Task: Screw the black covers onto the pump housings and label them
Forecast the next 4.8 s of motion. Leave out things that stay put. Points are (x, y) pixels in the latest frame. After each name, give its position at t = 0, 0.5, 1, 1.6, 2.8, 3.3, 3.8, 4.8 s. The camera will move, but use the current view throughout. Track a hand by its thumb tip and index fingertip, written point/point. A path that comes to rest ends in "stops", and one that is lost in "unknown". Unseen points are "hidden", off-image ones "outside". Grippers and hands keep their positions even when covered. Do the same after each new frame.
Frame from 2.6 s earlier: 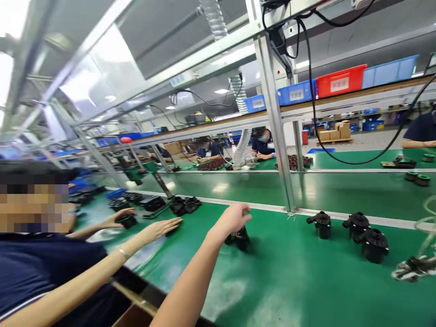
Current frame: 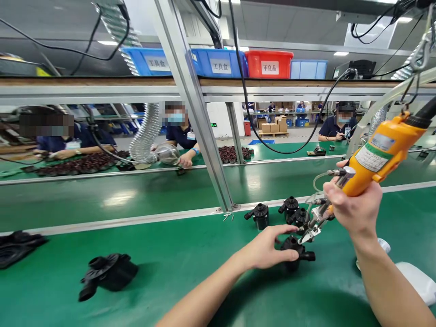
orange electric screwdriver: (365, 165) (360, 168) (355, 169) (331, 174) (329, 176) (365, 167) (357, 166) (381, 164)
black pump housing with cover: (294, 253) (294, 253) (293, 254) (294, 255) (292, 259) (286, 250) (290, 251) (276, 229)
left hand: (301, 261)/(298, 236) (301, 258)/(297, 246) (301, 258)/(298, 245) (302, 258)/(297, 249) (301, 263)/(299, 231) (293, 253)/(285, 232) (295, 255)/(293, 241) (274, 229)/(274, 216)
right hand: (321, 184)/(336, 172) (319, 188)/(334, 172) (313, 193)/(327, 176) (299, 192)/(315, 185) (297, 196)/(312, 189) (317, 185)/(334, 173) (317, 182)/(331, 171) (325, 182)/(343, 170)

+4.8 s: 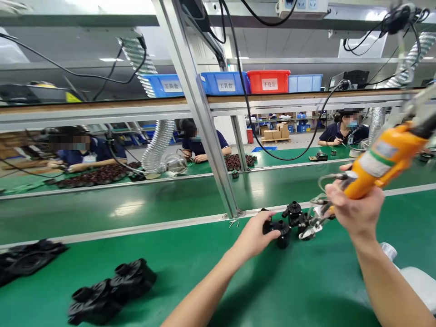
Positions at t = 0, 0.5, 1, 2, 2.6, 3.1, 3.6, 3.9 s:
orange electric screwdriver: (371, 168) hidden hidden (328, 181) (367, 171) (345, 175) (321, 179) (344, 176)
black pump housing with cover: (134, 279) (116, 309) (253, 274) (292, 261) (291, 257) (289, 258) (289, 259) (289, 262)
left hand: (278, 234)/(277, 221) (132, 282)/(136, 271) (256, 278)/(258, 254) (304, 266)/(303, 253) (299, 264)/(298, 244) (300, 265)/(299, 251) (302, 265)/(297, 254) (302, 269)/(283, 265)

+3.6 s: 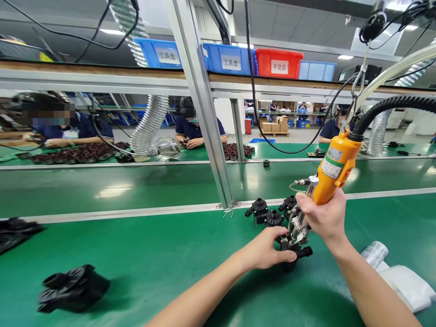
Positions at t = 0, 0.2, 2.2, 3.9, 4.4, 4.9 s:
orange electric screwdriver: (330, 174) (356, 174) (340, 175) (356, 174) (372, 174) (389, 172)
black pump housing with cover: (290, 254) (290, 258) (292, 256) (290, 246) (289, 221) (289, 221)
black pump housing with cover: (74, 291) (74, 291) (74, 291) (74, 291) (74, 291) (293, 265)
left hand: (298, 260)/(293, 249) (297, 264)/(278, 259) (302, 264)/(292, 239) (290, 247)/(291, 238) (119, 252)/(103, 257) (290, 260)/(290, 245)
right hand: (296, 195)/(311, 189) (315, 186)/(331, 177) (308, 191)/(322, 180) (317, 191)/(332, 179) unknown

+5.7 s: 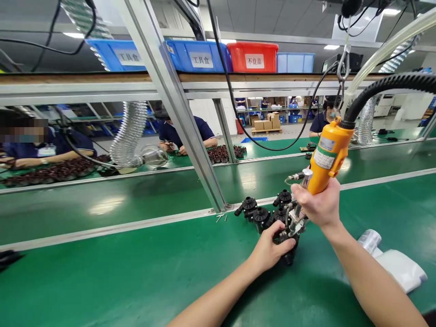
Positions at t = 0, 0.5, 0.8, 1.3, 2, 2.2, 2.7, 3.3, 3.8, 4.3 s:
orange electric screwdriver: (324, 165) (345, 161) (358, 162) (355, 163) (324, 174) (364, 164) (358, 168) (311, 176) (321, 177) (377, 160)
black pump housing with cover: (286, 245) (288, 257) (288, 256) (287, 254) (282, 258) (281, 259) (281, 254) (280, 256) (281, 257) (285, 254)
left hand: (297, 241)/(292, 233) (294, 252)/(285, 240) (299, 258)/(294, 241) (300, 258)/(294, 241) unknown
right hand: (291, 188)/(308, 189) (304, 179)/(317, 169) (318, 181)/(330, 168) (315, 184)/(327, 170) (292, 191)/(307, 185) (314, 182)/(328, 171) (308, 191)/(321, 175) (288, 198)/(303, 186) (284, 195)/(300, 182) (318, 183)/(330, 172)

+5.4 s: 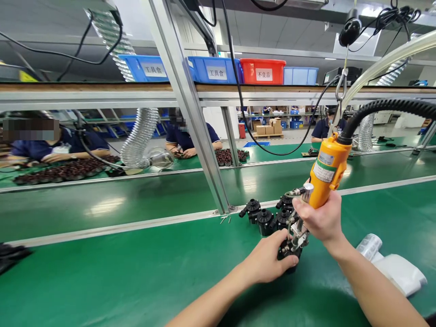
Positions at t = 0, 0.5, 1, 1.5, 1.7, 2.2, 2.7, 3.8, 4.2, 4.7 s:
orange electric screwdriver: (324, 177) (345, 163) (329, 163) stops
black pump housing with cover: (289, 255) (282, 242) (285, 233) stops
white label backing sheet: (402, 273) (402, 273) (402, 273) (395, 258) (389, 259) (387, 259) (384, 259) (384, 264) (384, 265) (380, 259)
small silver label: hidden hidden hidden hidden hidden hidden (404, 241) (422, 242) (423, 235) (414, 241)
small silver label: hidden hidden hidden hidden hidden hidden hidden hidden (395, 231) (409, 232)
left hand: (295, 261)/(295, 245) (281, 249)/(272, 236) (378, 312)/(381, 295) (394, 268)/(394, 250) (391, 264)/(394, 258) (383, 254)/(382, 262) (386, 257)/(380, 263) (384, 251)/(388, 258) (377, 248)/(380, 239) (375, 246)/(374, 233)
right hand: (292, 201)/(308, 197) (322, 169)/(333, 171) (390, 208)/(391, 199) (410, 267)/(402, 256) (406, 265)/(396, 256) (404, 260)/(402, 270) (403, 268)/(408, 248) (407, 270)/(420, 251) (403, 264)/(425, 241) (401, 263)/(421, 241)

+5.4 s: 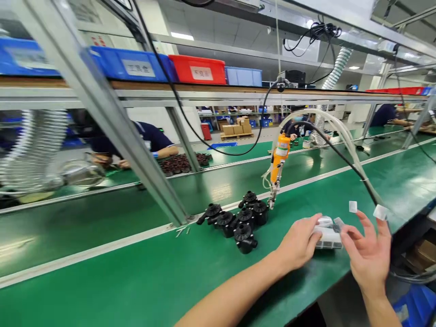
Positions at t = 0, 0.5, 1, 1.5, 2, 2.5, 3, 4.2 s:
black pump housing with cover: (245, 218) (245, 218) (245, 218) (245, 218) (245, 218) (245, 218) (254, 249) (262, 249)
black pump housing with cover: (245, 238) (247, 254) (254, 267) (254, 266) (253, 269) (248, 294) stops
white label backing sheet: (328, 239) (324, 254) stops
small silver label: (381, 213) (289, 211) (275, 218) (271, 222) (274, 220) (275, 215) (276, 211) (261, 212)
small silver label: (353, 206) (280, 211) (267, 217) (267, 217) (265, 231) (264, 246) (259, 222) hidden
small silver label: (339, 223) (265, 232) (253, 240) (253, 240) (252, 247) (252, 254) (256, 255) (259, 253)
small silver label: (337, 229) (263, 258) (252, 273) (251, 272) (250, 275) hidden hidden hidden
left hand: (315, 235)/(320, 217) (243, 235)/(247, 237) (251, 241)/(254, 245) (251, 241)/(254, 245) (251, 244)/(255, 247) (237, 223)/(244, 219) (249, 231)/(251, 231) (257, 229)/(257, 232)
right hand: (344, 236)/(371, 216) (276, 250)/(290, 217) (263, 261)/(274, 226) (261, 263)/(270, 227) (259, 269)/(270, 229) (249, 314)/(250, 291) (266, 245)/(274, 219) (267, 244)/(262, 215)

